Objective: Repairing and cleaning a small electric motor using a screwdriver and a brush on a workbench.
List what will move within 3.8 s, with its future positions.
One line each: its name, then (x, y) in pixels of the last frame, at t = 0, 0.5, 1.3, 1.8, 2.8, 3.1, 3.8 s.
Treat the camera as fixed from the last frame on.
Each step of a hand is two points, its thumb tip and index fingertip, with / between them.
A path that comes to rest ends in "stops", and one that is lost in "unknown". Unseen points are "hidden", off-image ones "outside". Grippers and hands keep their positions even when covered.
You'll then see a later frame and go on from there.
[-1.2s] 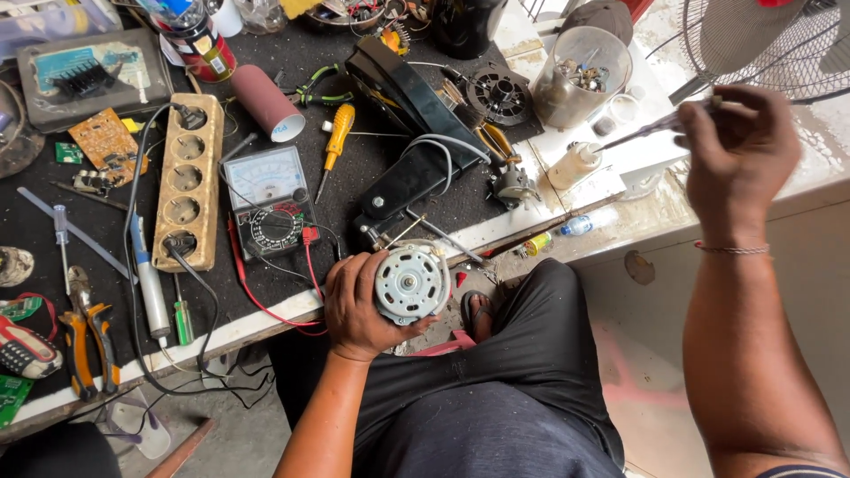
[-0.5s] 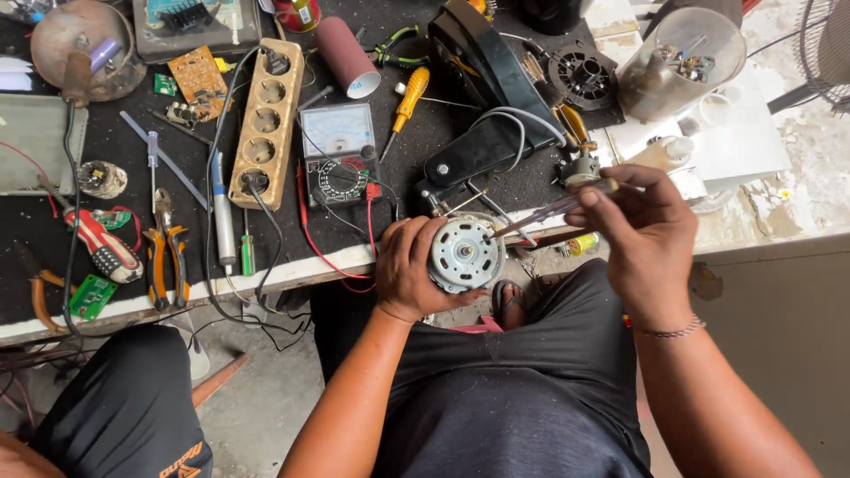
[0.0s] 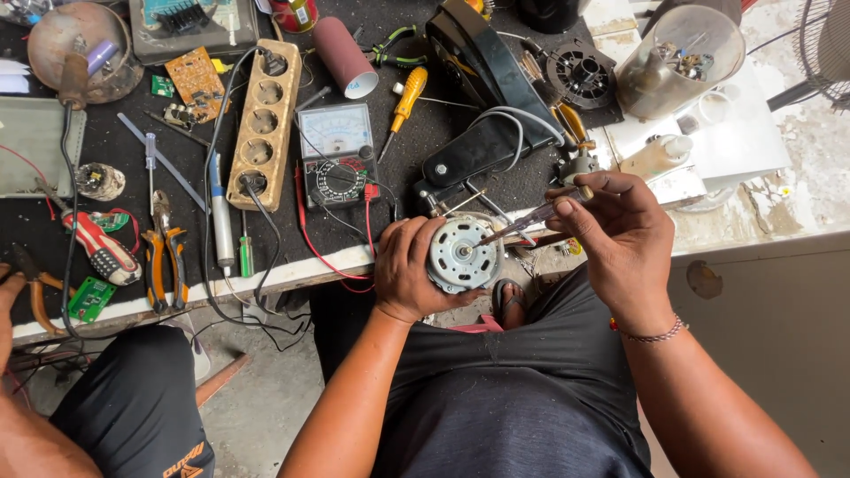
long thin screwdriver: (535, 216) (536, 221) (546, 221) (571, 210) (589, 239) (628, 253) (780, 112)
right hand: (562, 202)/(577, 180) (562, 211)/(577, 184) (575, 213)/(590, 183) (609, 205)/(631, 185) (602, 232)/(608, 235) (613, 250)/(627, 264) (796, 73)/(827, 77)

